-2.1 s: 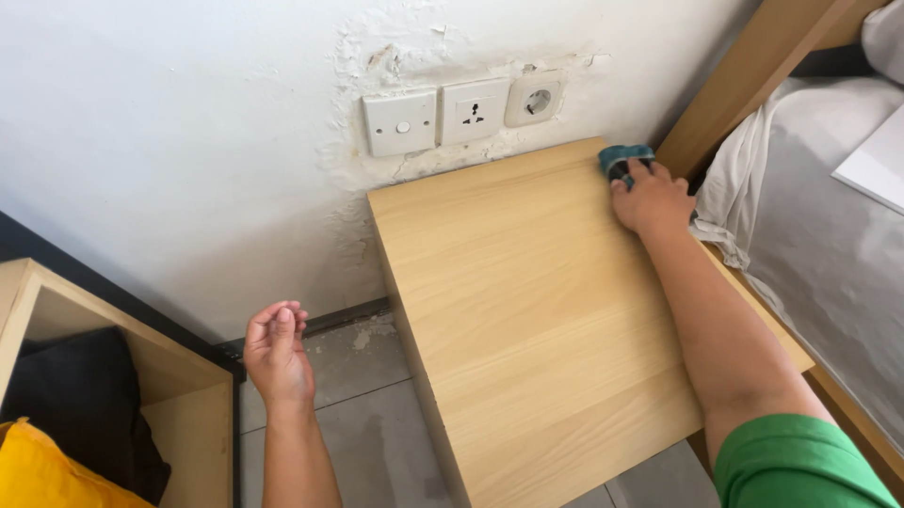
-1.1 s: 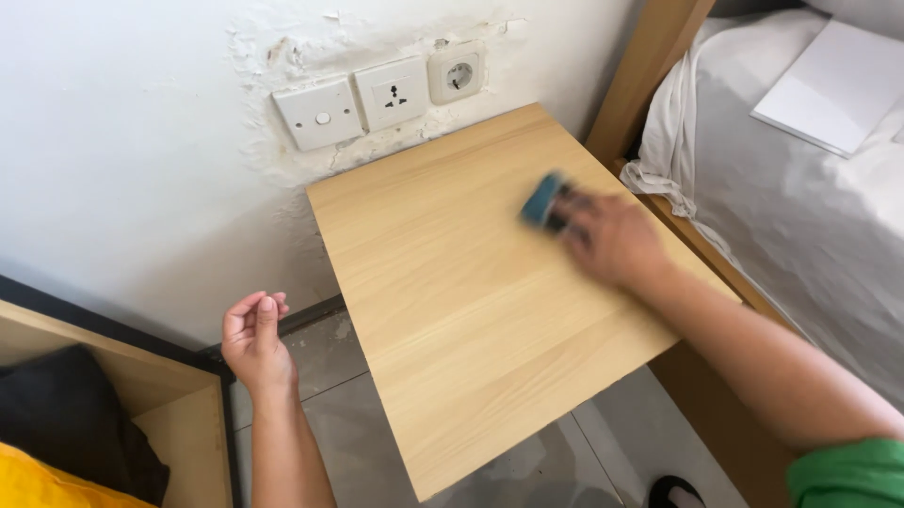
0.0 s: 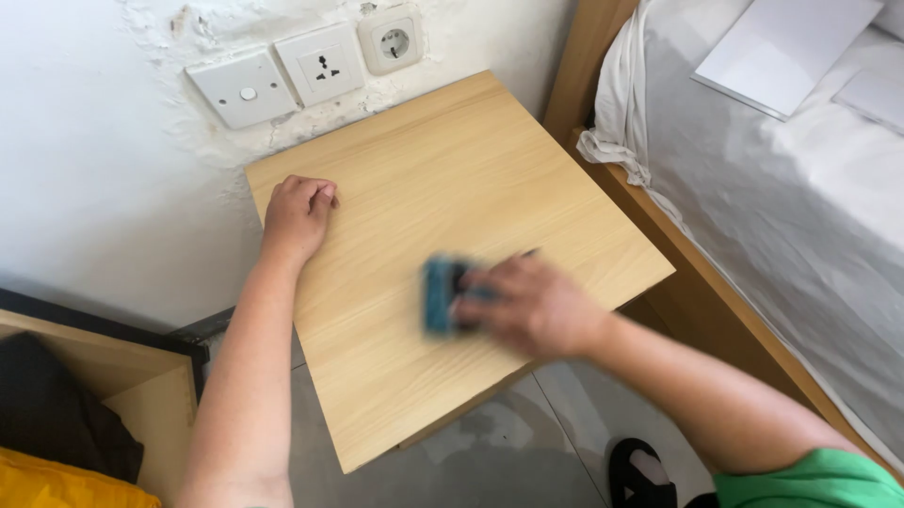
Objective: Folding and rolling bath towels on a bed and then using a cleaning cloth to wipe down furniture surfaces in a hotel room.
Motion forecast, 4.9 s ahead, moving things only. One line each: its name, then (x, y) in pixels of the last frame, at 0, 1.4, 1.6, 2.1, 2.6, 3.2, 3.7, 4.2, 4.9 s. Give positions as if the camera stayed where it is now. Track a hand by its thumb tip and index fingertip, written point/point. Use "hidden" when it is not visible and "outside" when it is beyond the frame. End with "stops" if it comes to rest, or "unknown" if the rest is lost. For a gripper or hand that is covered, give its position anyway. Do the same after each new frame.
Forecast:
teal and black plaid cloth: (459, 295) (441, 277) (448, 271) (451, 270) (455, 269) (455, 273) (450, 270) (441, 295) (448, 398)
acrylic QR code sign: (784, 51) (422, 92) (377, 105) (372, 97) (377, 107) stops
small white mosquito repellent sign: (872, 100) (872, 100) (872, 100) (872, 100) (872, 100) (645, 79) (449, 99) (462, 86) (462, 86)
left hand: (331, 190)/(333, 197) (425, 322)/(428, 277) (430, 315)/(433, 270) (433, 313)/(432, 268) (438, 311)/(436, 265) (434, 321)/(432, 272) (427, 316)/(430, 270) (363, 268)/(362, 243) (314, 302)/(304, 273)
right hand: (494, 329)/(459, 310) (434, 78)/(439, 63) (384, 78)/(381, 64) (376, 85)/(359, 37) (584, 101)/(594, 48) (669, 88)/(669, 68) (482, 95)/(465, 85) (458, 334)/(416, 280) (473, 427)/(418, 430)

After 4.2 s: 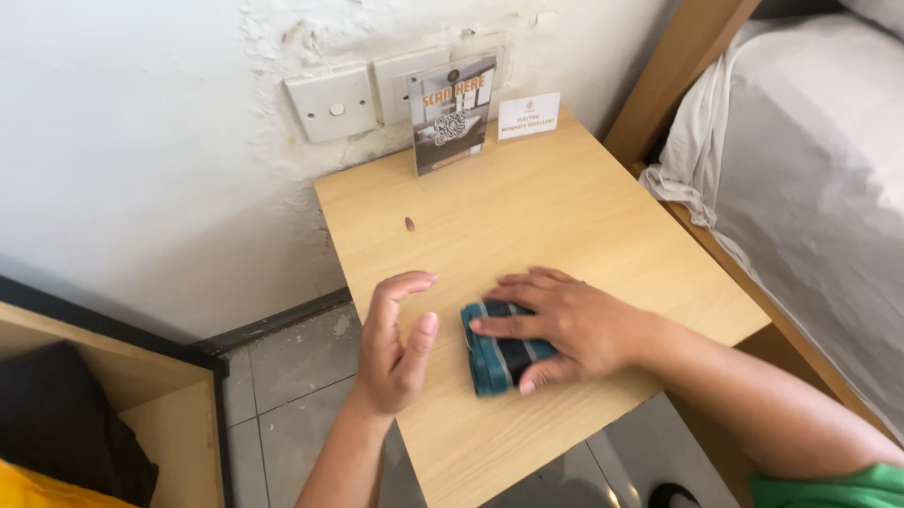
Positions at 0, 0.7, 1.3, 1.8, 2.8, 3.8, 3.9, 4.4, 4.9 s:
teal and black plaid cloth: (506, 346) (521, 469) (570, 462) (843, 347) (635, 240) (544, 239) (557, 278) (608, 339) (640, 377)
left hand: (431, 316)/(427, 286) (361, 344)/(350, 310) (352, 394)/(339, 346) (874, 357)/(837, 274) (692, 304)/(676, 240) (659, 339)/(640, 267) (657, 332)/(638, 262) (655, 319)/(646, 256) (647, 306)/(636, 251)
right hand: (524, 391)/(478, 328) (542, 499)/outside (545, 439)/outside (865, 351)/(819, 298) (648, 258)/(631, 232) (550, 248)/(546, 241) (564, 283)/(560, 281) (613, 345)/(604, 338) (630, 387)/(640, 379)

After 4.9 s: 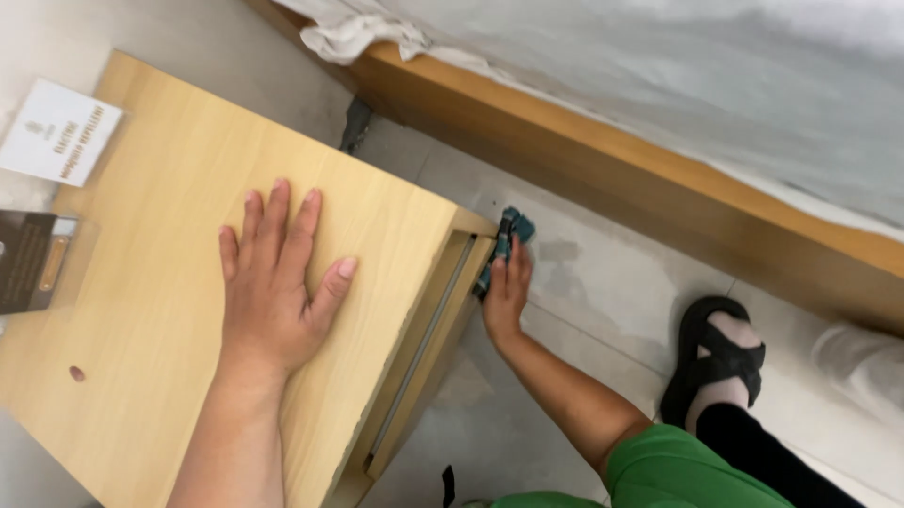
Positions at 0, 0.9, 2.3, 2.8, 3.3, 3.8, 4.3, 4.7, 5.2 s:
teal and black plaid cloth: (506, 240) (493, 296) outside (177, 477) (48, 447) (71, 500) (75, 439) (113, 487) (211, 495)
left hand: (351, 262)/(311, 196) (365, 247)/(339, 187) outside (223, 501)/(176, 477) (115, 457)/(39, 458) (150, 507)/outside (121, 449)/(66, 442) outside/(117, 488) (214, 503)/(194, 473)
right hand: (495, 261)/(512, 237) (463, 314)/(469, 292) outside (92, 434)/(82, 431) (109, 430)/(101, 429) (97, 433)/(92, 439) (104, 434)/(101, 440) (94, 456)/(87, 465) (105, 447)/(102, 457)

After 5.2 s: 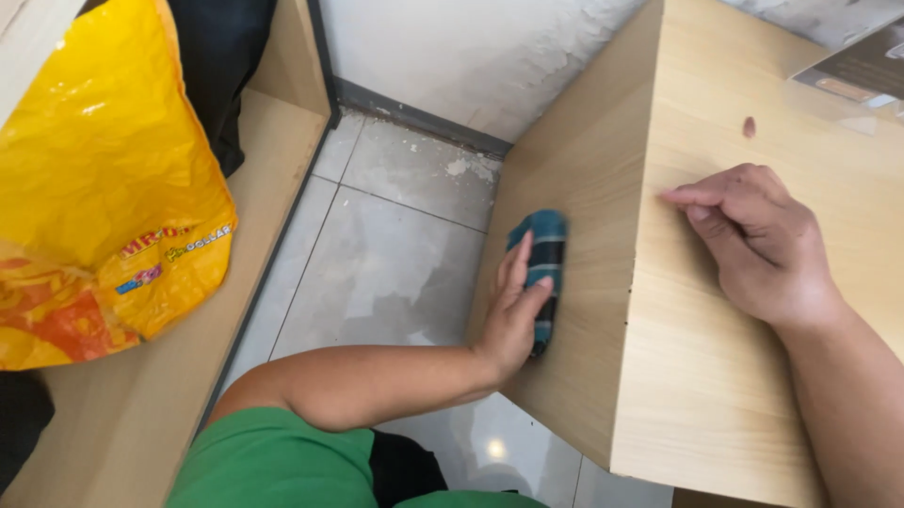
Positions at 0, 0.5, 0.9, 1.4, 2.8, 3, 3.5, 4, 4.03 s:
teal and black plaid cloth: (540, 275) (485, 316) (497, 267) (540, 264) (478, 194) (483, 205) (509, 218) (475, 323) (483, 321)
left hand: (559, 296)/(543, 241) (495, 318)/(476, 292) (507, 258)/(501, 231) (538, 299)/(535, 246) (486, 217)/(475, 192) (501, 222)/(495, 195) (510, 233)/(504, 202) (479, 310)/(465, 297) (492, 308)/(477, 286)
right hand: (688, 208)/(672, 202) (677, 216)/(663, 203) (652, 227)/(642, 197) (650, 238)/(644, 190) (638, 262)/(632, 209) (638, 258)/(634, 206) (629, 256)/(622, 205) (644, 251)/(637, 205) (647, 252)/(639, 205)

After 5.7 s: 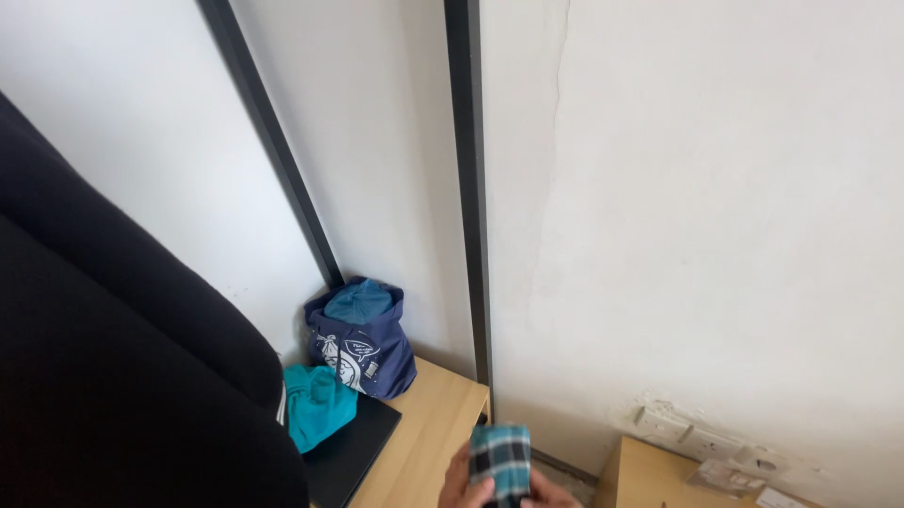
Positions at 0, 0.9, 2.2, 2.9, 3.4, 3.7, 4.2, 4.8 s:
teal and black plaid cloth: (500, 463) (475, 33) (473, 31) (472, 33) (483, 253) (468, 130) (485, 275) (474, 372)
left hand: (482, 504)/(484, 462) (443, 145)/(428, 118) (443, 125)/(442, 96) (445, 165)/(464, 178) (446, 169)/(465, 173) (442, 175)/(462, 172) (440, 181)/(457, 193) (444, 461)/(441, 442)
right hand: (522, 487)/(512, 446) (463, 70)/(487, 29) (463, 71)/(482, 17) (452, 77)/(484, 27) (479, 280)/(488, 250) (462, 177)/(479, 136) (476, 303)/(494, 271) (474, 377)/(483, 366)

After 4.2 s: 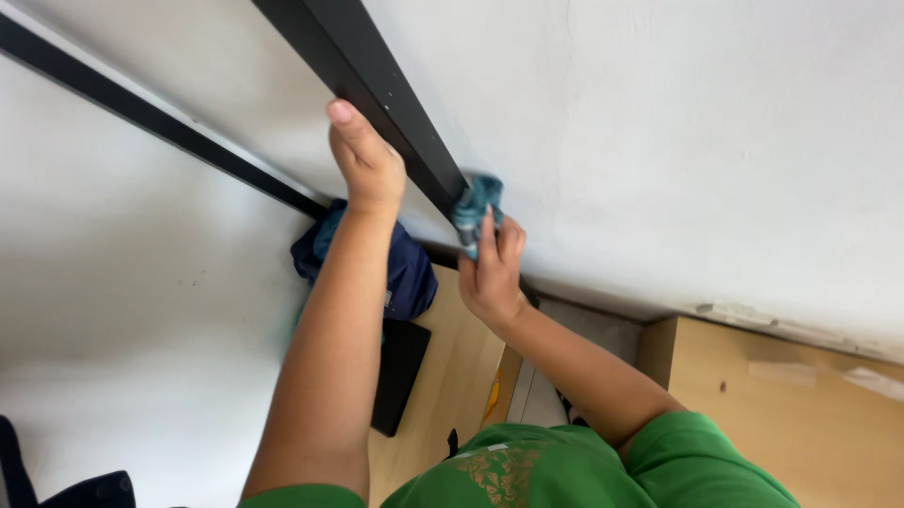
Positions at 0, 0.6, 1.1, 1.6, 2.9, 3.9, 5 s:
teal and black plaid cloth: (477, 212) (495, 288) (521, 292) (534, 290) (524, 307) (289, 31) outside
left hand: (340, 116)/(393, 98) (480, 371)/(475, 349) (506, 352)/(505, 323) (501, 355)/(501, 325) (480, 312)/(533, 291) (329, 93)/(223, 8) outside
right hand: (472, 251)/(488, 208) (495, 297)/(505, 276) (516, 311)/(519, 295) (532, 312)/(537, 292) (548, 297)/(570, 265) outside outside

